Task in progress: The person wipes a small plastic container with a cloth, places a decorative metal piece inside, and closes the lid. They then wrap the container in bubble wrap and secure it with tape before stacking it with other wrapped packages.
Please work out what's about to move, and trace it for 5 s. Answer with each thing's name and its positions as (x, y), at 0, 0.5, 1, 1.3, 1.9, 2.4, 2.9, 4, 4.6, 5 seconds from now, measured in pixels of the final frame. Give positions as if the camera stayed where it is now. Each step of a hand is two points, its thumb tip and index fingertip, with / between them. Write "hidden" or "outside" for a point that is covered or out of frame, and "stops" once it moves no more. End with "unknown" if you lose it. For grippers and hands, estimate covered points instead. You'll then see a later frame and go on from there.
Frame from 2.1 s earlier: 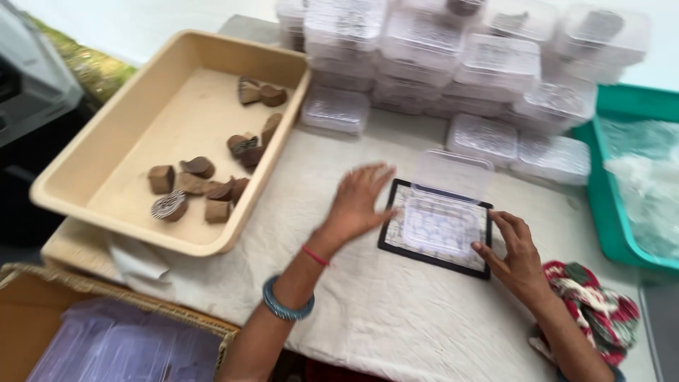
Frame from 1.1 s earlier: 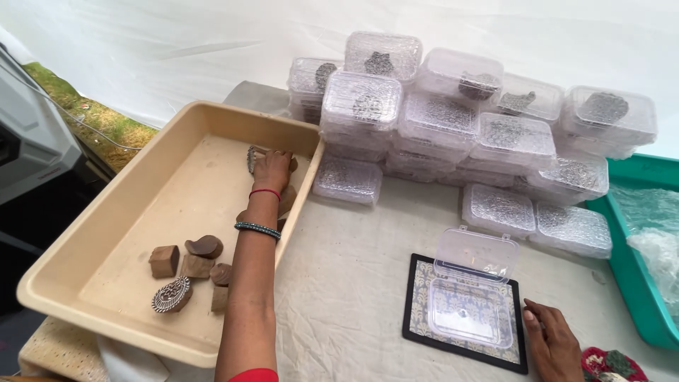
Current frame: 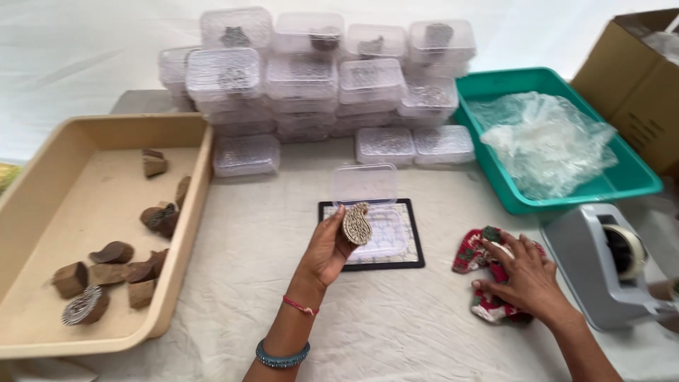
clear plastic container with hinged lid: (380, 232) (380, 232) (380, 232) (380, 232) (380, 232) (380, 232) (380, 232) (380, 232) (380, 232) (358, 235)
carved paisley wooden printing block: (356, 225) (414, 257) (401, 252) (393, 248) (407, 249) (403, 248) (428, 249) (425, 237) (415, 238) (374, 234)
red floral cloth: (494, 271) (464, 245) (415, 260) (458, 269) (423, 280) (416, 276) (446, 269) (483, 260) (516, 261) (516, 261)
left hand: (339, 207)/(358, 208) (401, 231)/(417, 243) (408, 246)/(419, 247) (373, 225)/(403, 229) (395, 236)/(412, 222) (386, 235)/(403, 219) (423, 257)/(422, 242) (425, 257)/(415, 241) (371, 232)/(363, 207) (349, 244)/(329, 217)
right hand: (474, 281)/(481, 242) (467, 262)/(462, 239) (423, 285)/(420, 269) (461, 275)/(456, 259) (426, 262)/(426, 252) (408, 286)/(412, 249) (451, 247)/(452, 231) (484, 265)/(480, 244) (417, 258)/(411, 226) (375, 248)/(373, 224)

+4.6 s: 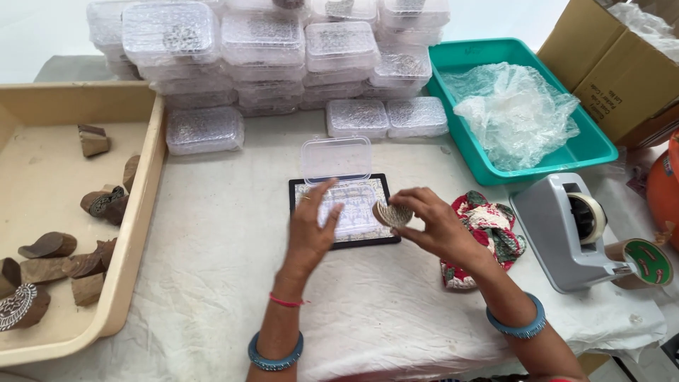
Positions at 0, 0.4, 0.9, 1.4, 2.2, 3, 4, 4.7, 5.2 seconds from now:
clear plastic container with hinged lid: (351, 207) (327, 213) (338, 213) (341, 211) (344, 209) (345, 210) (349, 209) (342, 204) (342, 200)
carved paisley wooden printing block: (392, 214) (348, 212) (344, 212) (344, 212) (345, 208) (344, 209) (347, 205) (344, 201) (344, 201)
left hand: (346, 210)/(338, 183) (323, 222)/(300, 195) (335, 252)/(305, 196) (333, 249)/(295, 183) (336, 244)/(316, 197) (330, 243)/(315, 197) (331, 235)/(309, 194) (325, 221)/(307, 188) (327, 220)/(309, 187)
right hand: (393, 235)/(388, 203) (350, 227)/(348, 201) (350, 206)/(353, 183) (387, 158)/(376, 159) (363, 229)/(359, 198) (365, 241)/(355, 196) (361, 236)/(364, 185) (515, 113)/(533, 98) (559, 83)/(560, 80)

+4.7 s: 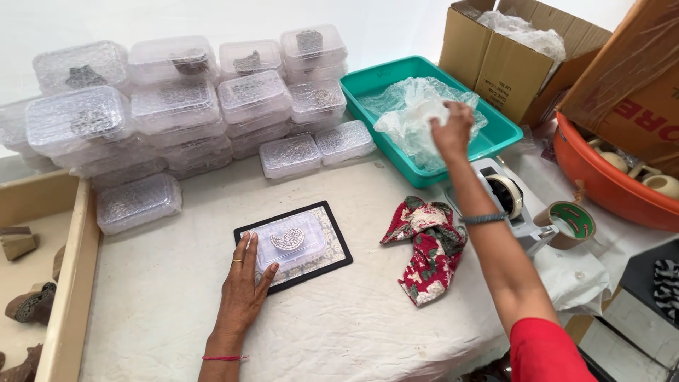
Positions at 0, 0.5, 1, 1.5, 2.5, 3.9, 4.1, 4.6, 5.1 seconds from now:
bubble wrap sheet: (426, 121) (427, 123) (384, 196) (370, 214) (265, 308) (272, 286) (266, 284) (235, 276) (245, 219)
left hand: (278, 264)/(255, 236) (279, 262)/(256, 235) (352, 214)/(329, 194) (325, 214)/(332, 205) (209, 275)/(213, 265) (213, 252)/(221, 254) (203, 249)/(215, 254) (170, 236)/(187, 257) (156, 247)/(179, 260)
right hand: (429, 122)/(439, 106) (450, 92)/(450, 89) (355, 258)/(343, 237) (404, 151)/(395, 139) (297, 259)/(286, 238) (312, 225)/(307, 228) (331, 204)/(321, 197) (282, 258)/(293, 222) (317, 165)/(316, 174)

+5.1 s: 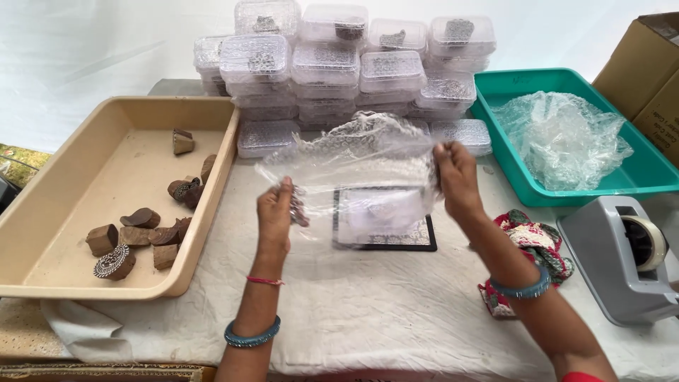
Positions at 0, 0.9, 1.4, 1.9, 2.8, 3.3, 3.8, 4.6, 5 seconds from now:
clear plastic container with hinged lid: (382, 213) (375, 212) (380, 214) (380, 214) (384, 213) (393, 208) stops
bubble wrap sheet: (355, 178) (380, 208) (374, 214) (375, 217) (383, 212) (392, 221) (392, 209) (389, 199) (392, 199)
left hand: (285, 177)/(297, 194) (371, 199)/(351, 154) (317, 183)/(322, 195) (327, 188)/(321, 192) (373, 246)/(360, 183) (360, 179)/(355, 183) (318, 196)/(312, 177) (378, 189)/(371, 185) (349, 164)/(342, 165)
right hand: (436, 148)/(431, 158) (380, 222)/(391, 189) (416, 214)/(423, 183) (397, 209)/(395, 180) (398, 246)/(406, 185) (423, 179)/(430, 190) (455, 204)/(461, 182) (409, 193)/(409, 189) (409, 197)/(413, 197)

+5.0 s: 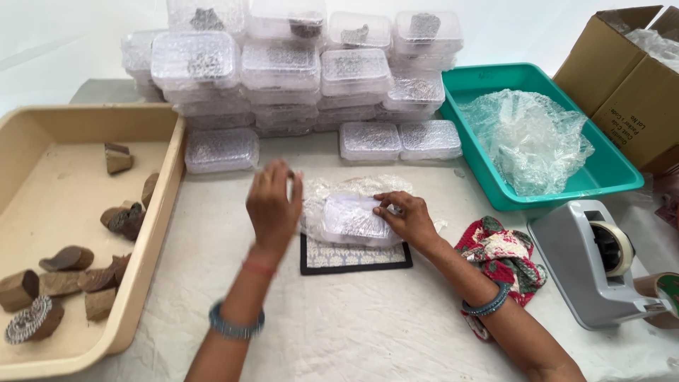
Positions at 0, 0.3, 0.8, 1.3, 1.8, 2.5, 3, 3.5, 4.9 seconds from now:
left hand: (308, 180)/(301, 181) (364, 244)/(364, 220) (369, 247)/(364, 220) (373, 249)/(364, 218) (364, 244)/(356, 209) (363, 245)/(355, 212) (365, 244)/(356, 213) (314, 212)/(305, 192) (283, 204)/(285, 195)
right hand: (376, 208)/(381, 207) (378, 205)/(382, 204) (359, 181)/(375, 181) (362, 201)/(360, 196) (368, 225)/(359, 209) (395, 219)/(393, 197) (408, 209)/(399, 201) (357, 232)/(354, 208) (358, 236)/(353, 212)

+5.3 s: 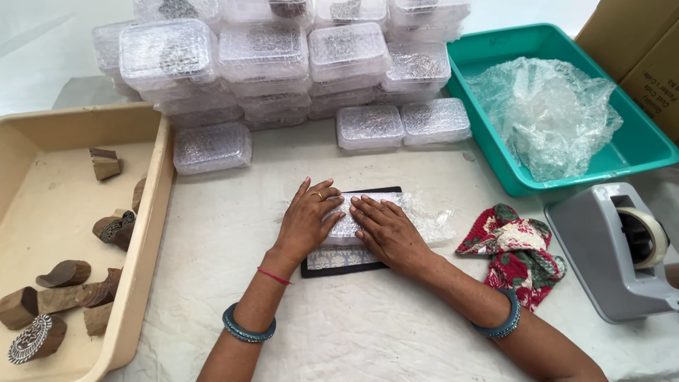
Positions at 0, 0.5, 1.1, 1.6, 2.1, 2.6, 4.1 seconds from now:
strip of clear tape: hidden hidden hidden hidden (660, 278) outside (354, 216)
left hand: (343, 217)/(343, 202) (343, 227)/(338, 217) (346, 233)/(347, 216) (340, 235)/(344, 218) (338, 236)/(341, 219) (338, 234)/(341, 218) (353, 236)/(349, 220)
right hand: (358, 236)/(352, 209) (362, 239)/(356, 219) (371, 227)/(367, 214) (596, 276)/(598, 271) (663, 279)/(654, 284) outside (355, 225)/(367, 220)

